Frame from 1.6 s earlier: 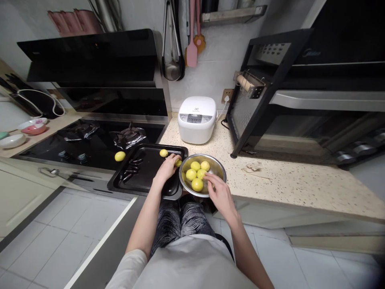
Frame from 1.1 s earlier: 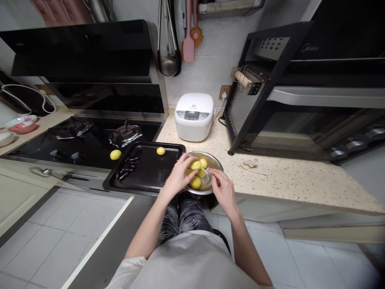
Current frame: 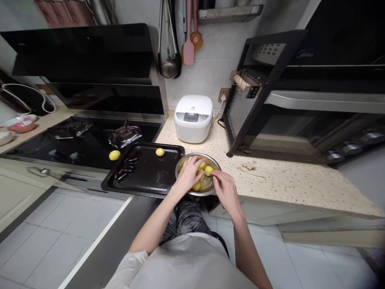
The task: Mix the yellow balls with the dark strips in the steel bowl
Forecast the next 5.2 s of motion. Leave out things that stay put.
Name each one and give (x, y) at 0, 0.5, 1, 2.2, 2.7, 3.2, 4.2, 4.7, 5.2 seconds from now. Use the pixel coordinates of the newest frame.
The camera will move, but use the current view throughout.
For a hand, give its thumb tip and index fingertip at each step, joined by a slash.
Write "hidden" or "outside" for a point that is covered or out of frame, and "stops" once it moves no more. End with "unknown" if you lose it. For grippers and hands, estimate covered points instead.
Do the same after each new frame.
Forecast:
yellow ball: (159, 152) (161, 152) (179, 161) (205, 181) stops
dark strip: hidden hidden hidden hidden hidden (130, 169) (178, 179) (195, 185) (199, 163)
left hand: (204, 171)/(207, 160) (159, 158)/(164, 151) (181, 166)/(181, 159) (197, 194)/(201, 183) (191, 190)/(196, 183) (131, 172)/(138, 166) (176, 183)/(181, 180) (186, 192)/(192, 187) (182, 190)/(188, 186)
right hand: (215, 178)/(209, 175) (216, 178)/(210, 175) (214, 179)/(208, 176) (208, 180)/(207, 177) (210, 181)/(206, 178) (209, 183)/(205, 180) (198, 187)/(194, 180) (198, 187)/(195, 185) (202, 164)/(200, 164)

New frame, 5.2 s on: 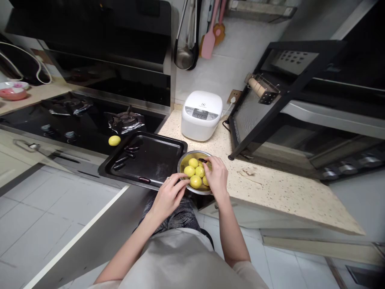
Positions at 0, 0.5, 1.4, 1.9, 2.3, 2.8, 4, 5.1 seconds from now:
dark strip: (144, 180) (144, 180) (143, 178) (145, 177) (175, 180) (212, 170) (206, 166) (206, 166)
dark strip: hidden hidden hidden hidden hidden hidden (119, 165) (196, 165)
left hand: (184, 187)/(191, 184) (186, 188)/(193, 185) (151, 178)/(149, 177) (146, 180)/(151, 178) (172, 180)/(178, 181) (184, 187)/(191, 182) (120, 168)/(122, 164) (194, 168)/(200, 166)
right hand: (206, 163)/(203, 163) (202, 164)/(201, 164) (204, 176)/(203, 176) (205, 178)/(202, 178) (191, 185)/(187, 179) (212, 171)/(211, 171) (209, 176)/(207, 176) (212, 180)/(208, 180)

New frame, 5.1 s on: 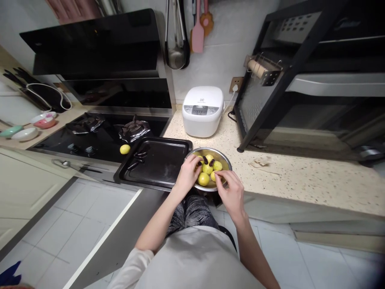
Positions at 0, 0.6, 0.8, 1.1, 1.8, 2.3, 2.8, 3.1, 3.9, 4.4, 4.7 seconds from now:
dark strip: hidden hidden hidden (133, 163) (192, 169) (201, 169) stops
dark strip: hidden hidden hidden hidden hidden hidden hidden (141, 157) (147, 162) (204, 176) (206, 175)
left hand: (199, 165)/(205, 163) (181, 163)/(183, 157) (146, 163)/(148, 159) (134, 167)/(139, 162) (195, 171)/(199, 166) (203, 172)/(205, 168) (158, 163)/(163, 159) (137, 165)/(146, 160) (149, 162)/(152, 161) (206, 178)/(209, 177) (206, 178)/(208, 175)
right hand: (217, 175)/(214, 176) (218, 175)/(215, 175) (214, 175)/(211, 175) (212, 176)/(210, 176) (216, 175)/(213, 176) (217, 176)/(213, 176) (216, 176)/(214, 176) (215, 176)/(212, 176) (221, 175)/(217, 175) (209, 180)/(207, 178) (209, 179)/(208, 176)

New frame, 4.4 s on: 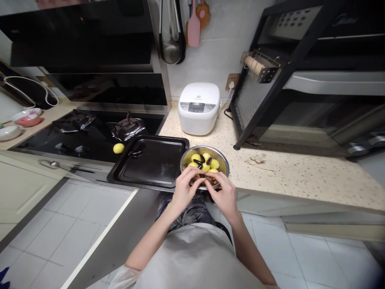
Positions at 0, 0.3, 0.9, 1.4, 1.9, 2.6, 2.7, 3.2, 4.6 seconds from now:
dark strip: (202, 175) (204, 175) (207, 170) stops
dark strip: hidden hidden hidden hidden (136, 153) (201, 178) (203, 178) (214, 167) (214, 167)
left hand: (204, 177)/(206, 176) (204, 177)/(206, 174) (192, 180)/(197, 177) (157, 162)/(162, 157) (138, 157)/(143, 152) (202, 181)/(202, 180) (204, 182)/(204, 179) (188, 179)/(193, 178) (185, 147)/(188, 147)
right hand: (207, 179)/(204, 177) (207, 178)/(206, 175) (208, 172)/(209, 171) (213, 172)/(213, 171) (216, 173)/(214, 173) (205, 181)/(202, 180) (206, 180)/(204, 178) (215, 168)/(212, 166) (223, 171)/(218, 171)

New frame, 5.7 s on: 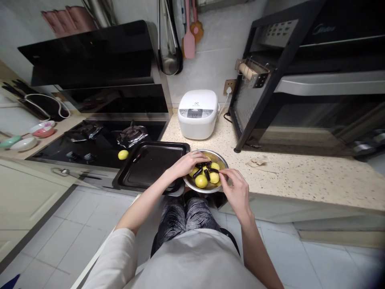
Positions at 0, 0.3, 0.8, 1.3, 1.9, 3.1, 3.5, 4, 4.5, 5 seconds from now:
dark strip: (137, 157) (137, 157) (138, 155) (191, 170) (202, 174) (201, 175) hidden hidden hidden hidden
bunch of dark strips: hidden hidden hidden hidden hidden hidden (203, 170) (202, 166) (200, 163) (192, 163)
left hand: (197, 162)/(212, 162) (168, 152)/(175, 147) (137, 160)/(143, 155) (193, 175)/(196, 166) (204, 178)/(206, 169) (201, 185)/(199, 168) (205, 182)/(208, 163) (199, 173)/(207, 163) (201, 170)/(206, 163) (196, 163)/(199, 162)
right hand: (222, 175)/(219, 174) (221, 174)/(218, 174) (219, 175)/(216, 175) (221, 175)/(216, 175) (222, 175)/(217, 175) (210, 178)/(211, 167) (208, 178)/(203, 159) (208, 178)/(202, 161) (207, 177)/(204, 161) (210, 173)/(205, 167)

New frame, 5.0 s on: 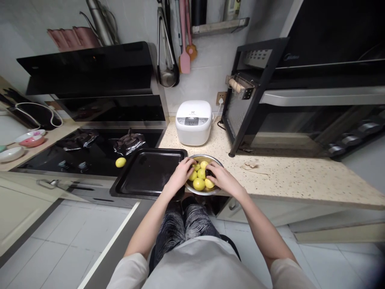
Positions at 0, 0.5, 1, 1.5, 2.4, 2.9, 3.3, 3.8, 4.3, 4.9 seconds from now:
steel bowl: (203, 174) (203, 174) (203, 174) (203, 174) (202, 174) (195, 168) (170, 161) (160, 160) (154, 162) (152, 166)
yellow ball: hidden hidden hidden hidden (213, 173) (208, 164) (184, 154) hidden hidden hidden
yellow ball: (209, 183) (209, 183) hidden hidden (211, 182) (207, 174) (185, 165) hidden hidden hidden
bunch of dark strips: (191, 167) (135, 178) (127, 180) (124, 177) (128, 183) stops
bunch of dark strips: (209, 173) (213, 168) (151, 163) (135, 166) (135, 170) stops
left hand: (194, 167)/(197, 166) (140, 176)/(141, 174) (135, 179)/(132, 172) (137, 179)/(131, 167) (151, 178)/(149, 168) (188, 184)/(183, 164) (187, 166)/(175, 149) (178, 162)/(165, 147) (168, 162)/(156, 152) (163, 170)/(150, 159)
right hand: (208, 176)/(203, 171) (210, 171)/(207, 168) (150, 173)/(148, 170) (128, 172)/(130, 169) (218, 165)/(217, 163) (215, 160)/(216, 166) (187, 151)/(188, 153) (175, 155)/(172, 144) (165, 161)/(158, 150) (165, 170)/(150, 163)

